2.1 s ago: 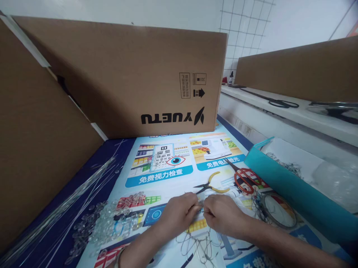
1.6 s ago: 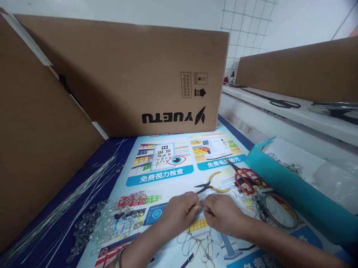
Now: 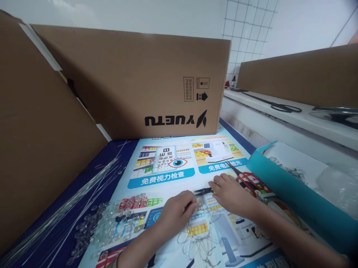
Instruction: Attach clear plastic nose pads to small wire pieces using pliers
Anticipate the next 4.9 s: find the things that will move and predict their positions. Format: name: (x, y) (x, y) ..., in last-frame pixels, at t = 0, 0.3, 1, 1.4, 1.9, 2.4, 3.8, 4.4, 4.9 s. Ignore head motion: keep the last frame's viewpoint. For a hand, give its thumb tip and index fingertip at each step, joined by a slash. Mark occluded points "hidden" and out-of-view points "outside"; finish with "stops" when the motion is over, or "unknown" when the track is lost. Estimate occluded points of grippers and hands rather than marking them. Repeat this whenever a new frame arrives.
yellow-handled pliers: (211, 190) (218, 185) (213, 208) (212, 208) (211, 208) (210, 208) (211, 206) (212, 207) (214, 205)
right hand: (215, 193)/(212, 186) (221, 188)/(220, 187) (216, 213)/(219, 208) (215, 212)/(218, 211) (216, 211)/(219, 210) (216, 211)/(219, 211) (219, 212)/(220, 211) (216, 209)/(220, 209) (218, 207)/(221, 207)

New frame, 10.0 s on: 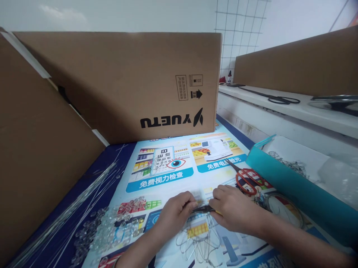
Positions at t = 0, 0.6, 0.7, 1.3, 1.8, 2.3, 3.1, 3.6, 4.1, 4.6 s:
yellow-handled pliers: (210, 209) (216, 201) (216, 202) (216, 204) (215, 194) (215, 189) stops
bunch of looped wire pieces: (197, 231) (198, 229) (198, 229) (198, 228) (198, 227) (197, 228) (197, 226) (197, 227) (194, 216) (196, 217)
left hand: (195, 202)/(194, 209) (195, 201)/(193, 208) (195, 201)/(193, 207) (193, 200)/(193, 207) (192, 201)/(192, 205) (191, 201)/(192, 206) (182, 197)/(188, 198) (191, 205)/(192, 206) (179, 198)/(179, 203) (179, 200)/(179, 202)
right hand: (213, 212)/(216, 210) (218, 205)/(222, 204) (219, 205)/(223, 205) (218, 207)/(221, 208) (217, 198)/(220, 195) (216, 194)/(217, 188) (213, 206)/(207, 206) (213, 202)/(208, 203) (213, 206)/(212, 210) (216, 253)/(219, 251)

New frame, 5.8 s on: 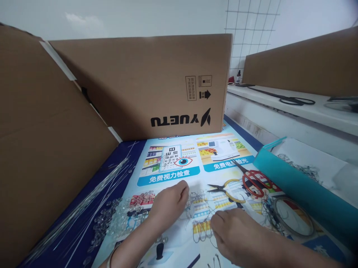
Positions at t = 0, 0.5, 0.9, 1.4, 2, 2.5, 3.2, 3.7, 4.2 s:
yellow-handled pliers: (225, 188) (225, 188) (225, 188) (225, 186) (225, 189) (222, 195) (221, 200) (212, 198) (207, 202)
small wire piece: hidden (211, 216) (208, 211) (209, 213) (213, 212) (213, 213) (208, 203) (194, 186) (192, 187)
left hand: (185, 189)/(187, 195) (210, 222)/(207, 221) (206, 210)/(204, 213) (210, 209)/(206, 212) (203, 215)/(211, 221) (202, 222)/(208, 232) (208, 199)/(207, 209) (190, 189)/(194, 191) (187, 190)/(191, 193)
right hand: (221, 234)/(218, 237) (219, 217)/(216, 218) (227, 208)/(224, 185) (231, 197)/(231, 190) (219, 205)/(222, 200) (221, 212)/(218, 205) (213, 199)/(213, 199) (213, 198)/(211, 210) (210, 202)/(210, 216)

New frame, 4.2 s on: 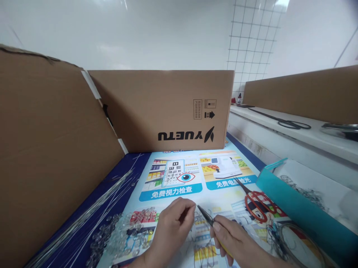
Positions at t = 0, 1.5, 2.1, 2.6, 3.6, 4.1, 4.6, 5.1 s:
small wire piece: (196, 205) (197, 207) (196, 208) (195, 208) (195, 213) (196, 213) (197, 215) (195, 207)
left hand: (191, 208)/(195, 212) (190, 212)/(195, 216) (191, 211)/(194, 216) (190, 209)/(192, 216) (190, 211)/(195, 212) (191, 214)/(196, 211) (192, 216)/(198, 213) (189, 212)/(194, 211)
right hand: (213, 223)/(214, 239) (214, 225)/(218, 243) (216, 230)/(216, 234) (215, 228)/(216, 235) (214, 232)/(214, 243) (215, 232)/(216, 243) stops

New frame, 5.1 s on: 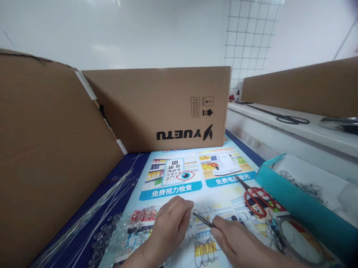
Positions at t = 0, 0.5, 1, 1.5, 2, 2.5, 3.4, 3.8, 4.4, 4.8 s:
yellow-handled pliers: (209, 223) (222, 199) (220, 202) stops
small wire piece: (194, 205) (196, 204) (190, 195) (151, 171) (64, 155) hidden hidden hidden hidden outside
pile of clear plastic nose pads: (117, 237) (117, 237) (117, 237) (117, 237) (122, 242) (110, 241) (85, 257) (68, 261) outside outside
left hand: (188, 209)/(193, 209) (190, 207)/(196, 206) (186, 201)/(191, 197) (145, 174)/(147, 172) (54, 160)/(63, 158) unknown
right hand: (213, 229)/(217, 240) (224, 203)/(226, 205) (221, 207)/(219, 201) outside outside outside outside/(135, 238) outside/(115, 245) outside/(113, 242) outside/(151, 241)

